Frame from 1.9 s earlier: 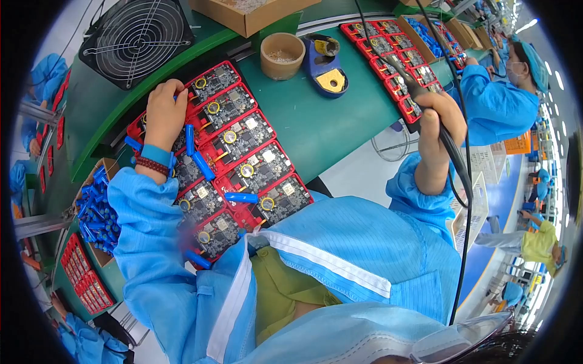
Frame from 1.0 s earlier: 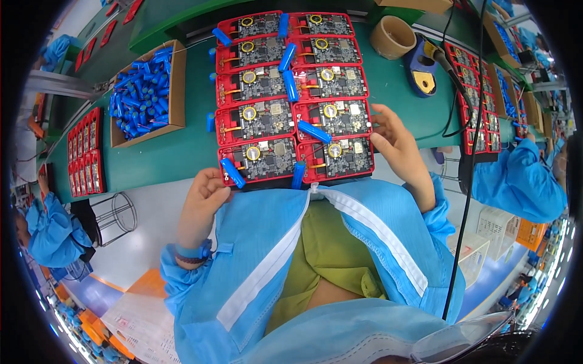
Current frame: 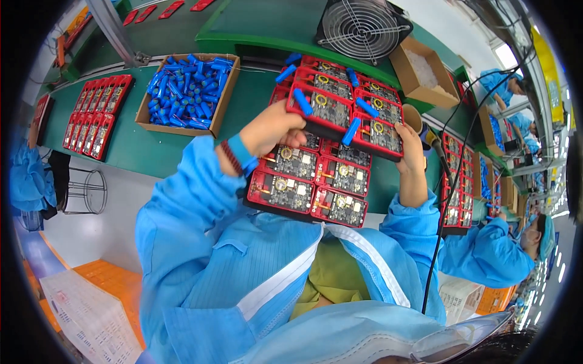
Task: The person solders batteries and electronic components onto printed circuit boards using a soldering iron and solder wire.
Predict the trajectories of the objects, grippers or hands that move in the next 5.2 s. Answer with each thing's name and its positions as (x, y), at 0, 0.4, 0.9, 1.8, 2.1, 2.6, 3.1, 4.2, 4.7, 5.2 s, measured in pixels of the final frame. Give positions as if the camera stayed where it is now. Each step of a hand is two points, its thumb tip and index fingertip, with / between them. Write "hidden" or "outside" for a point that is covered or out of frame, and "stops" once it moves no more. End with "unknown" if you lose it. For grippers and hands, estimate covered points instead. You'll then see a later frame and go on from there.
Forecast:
black soldering iron: (440, 153) (440, 153) (440, 153) (440, 153) (440, 153) (440, 153) (440, 153) (377, 173) (388, 180) (337, 210)
tray of red circuit boards with blue batteries: (348, 102) (323, 70) (279, 55) hidden hidden hidden hidden hidden hidden hidden
thin silver solder wire: hidden hidden hidden hidden hidden hidden hidden (332, 127) (259, 143) (194, 200)
left hand: (306, 121)/(307, 113) (278, 58)/(278, 56) (276, 79)/(278, 74) (278, 81)/(280, 79) (284, 73)/(284, 63) (290, 78)/(291, 68) (251, 77)/(265, 66) (345, 176)/(344, 173) (283, 180)/(294, 174) (221, 209)/(220, 208)
right hand: (397, 124)/(391, 122) (361, 73)/(355, 74) (296, 63)/(296, 52) (279, 61)/(283, 51) (353, 94)/(359, 80) (367, 100)/(368, 93) (446, 161)/(440, 157) (361, 173)/(370, 159) (380, 179)/(377, 167) (329, 225)/(327, 207)

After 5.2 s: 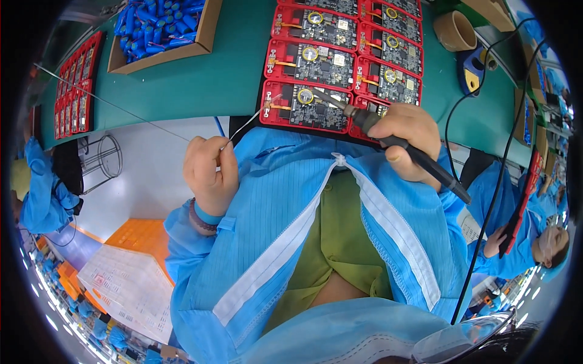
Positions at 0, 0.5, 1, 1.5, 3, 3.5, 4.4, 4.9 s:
black soldering iron: (392, 136) (365, 128) (359, 124) (359, 126) (363, 71) (390, 51) (372, 25) (369, 24)
thin silver solder wire: (189, 141) (199, 121) (202, 117) (208, 113) (220, 72) (219, 58) (228, 24) (231, 22)
left hand: (228, 143)/(225, 143) (237, 125)/(234, 131) (241, 121)/(239, 126) (247, 121)/(244, 123) (255, 77)/(252, 75) (255, 61)/(253, 59) (267, 26)/(262, 27) (272, 25)/(265, 27)
right hand: (381, 159)/(376, 131) (357, 145)/(353, 119) (351, 143)/(349, 118) (362, 146)/(354, 119) (361, 85)/(355, 71) (393, 67)/(384, 52) (365, 29)/(359, 23) (365, 31)/(358, 24)

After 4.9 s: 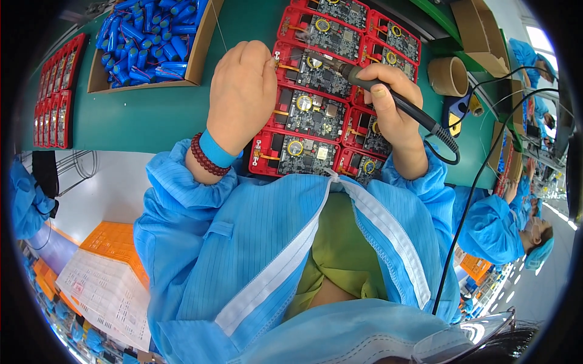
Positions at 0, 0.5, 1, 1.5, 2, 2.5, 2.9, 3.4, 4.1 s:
black soldering iron: (376, 85) (412, 67) (390, 77) (378, 84) (404, 51) (387, 43) (381, 44) (382, 45) (393, 18)
thin silver solder wire: (228, 52) (231, 31) (220, 40) (222, 48) (233, 10) (235, 7) (238, 8) (242, 4) outside
left hand: (271, 61)/(264, 62) (276, 41)/(273, 39) (265, 56)/(262, 57) (265, 64)/(262, 64) (279, 23)/(277, 22) (282, 18)/(279, 20) (283, 18)/(280, 19) (286, 18)/(283, 19) outside
right hand: (369, 88)/(362, 76) (408, 64)/(397, 51) (385, 76)/(377, 66) (370, 83)/(365, 74) (405, 47)/(391, 38) (378, 37)/(369, 31) (373, 38)/(364, 33) (372, 40)/(365, 34) (379, 7)/(372, 3)

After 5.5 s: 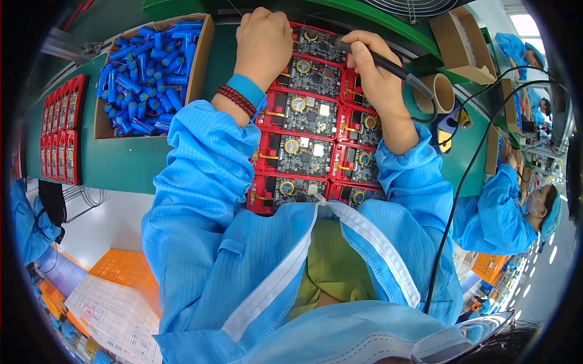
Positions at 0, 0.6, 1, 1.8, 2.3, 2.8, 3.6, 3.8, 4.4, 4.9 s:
black soldering iron: (364, 53) (373, 88) (422, 93) (426, 90) (421, 89) (421, 89) (420, 89) (421, 90) (435, 116) (420, 123)
thin silver solder wire: (243, 17) (296, 63) (262, 46) (296, 32) (296, 31) (297, 30) (302, 28) (302, 28) (300, 44) (300, 48)
left hand: (287, 28)/(283, 30) (337, 88)/(333, 85) (321, 72)/(320, 67) (334, 52)/(330, 51) (334, 51)/(329, 51) (336, 50)/(330, 50) (339, 49)/(334, 48) (338, 49)/(334, 48) (339, 69)/(335, 67) unknown
right hand: (351, 46)/(346, 40) (347, 91)/(352, 72) (406, 86)/(406, 76) (421, 82)/(415, 74) (414, 82)/(409, 74) (416, 82)/(409, 73) (415, 83)/(407, 74) (416, 83)/(408, 74) (430, 109)/(425, 98) (415, 116)/(411, 108)

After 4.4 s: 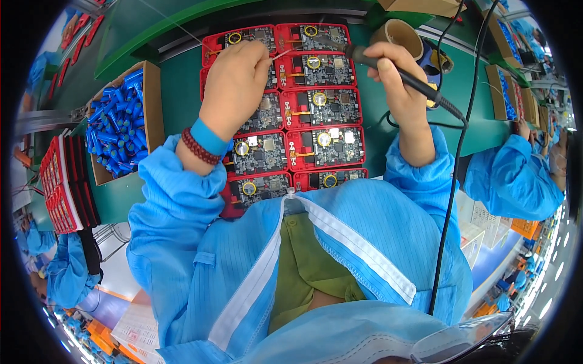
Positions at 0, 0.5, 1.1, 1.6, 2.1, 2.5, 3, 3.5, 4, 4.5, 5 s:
black soldering iron: (387, 68) (374, 82) (373, 83) (390, 112) (379, 125) (374, 123) (379, 129) (392, 162) (381, 131) (374, 129) (390, 165)
thin silver solder wire: (219, 55) (221, 58) (224, 61) (221, 86) (228, 96) (230, 94) (232, 92) (235, 131) (235, 97) (237, 97) (239, 130)
right hand: (377, 61)/(368, 52) (364, 76)/(358, 69) (362, 78)/(356, 70) (383, 111)/(376, 99) (371, 123)/(366, 112) (366, 122)/(361, 113) (370, 129)/(365, 117) (380, 166)/(380, 151) (369, 126)/(366, 116) (364, 126)/(360, 116) (378, 165)/(374, 153)

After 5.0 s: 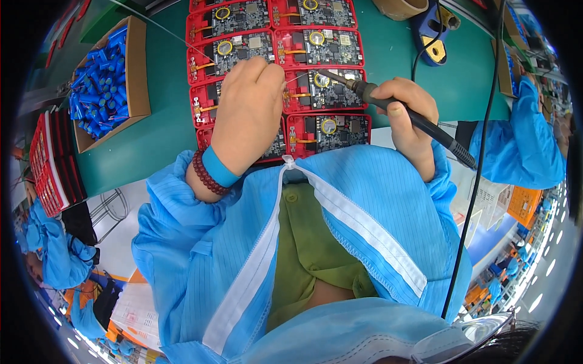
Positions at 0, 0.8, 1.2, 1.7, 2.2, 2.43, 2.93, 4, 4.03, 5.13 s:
black soldering iron: (396, 106) (387, 108) (390, 110) (405, 110) (408, 107) (412, 154) (393, 159) (387, 157) (394, 157) (417, 67)
thin silver solder wire: (225, 71) (232, 66) (235, 61) (232, 76) (229, 93) (228, 101) (225, 104) (232, 95) (232, 94) (188, 62)
left hand: (279, 84)/(276, 82) (283, 85)/(282, 82) (286, 85)/(284, 82) (321, 152)/(318, 144) (306, 145)/(309, 134) (281, 135)/(284, 126) (287, 139)/(288, 136) (286, 136)/(289, 133) (285, 136)/(288, 132) (84, 93)/(80, 92)
right hand: (383, 105)/(377, 94) (374, 109)/(371, 98) (379, 113)/(375, 99) (418, 121)/(404, 96) (418, 114)/(406, 92) (419, 161)/(404, 137) (383, 163)/(377, 149) (385, 165)/(376, 146) (389, 164)/(380, 145) (440, 82)/(411, 52)

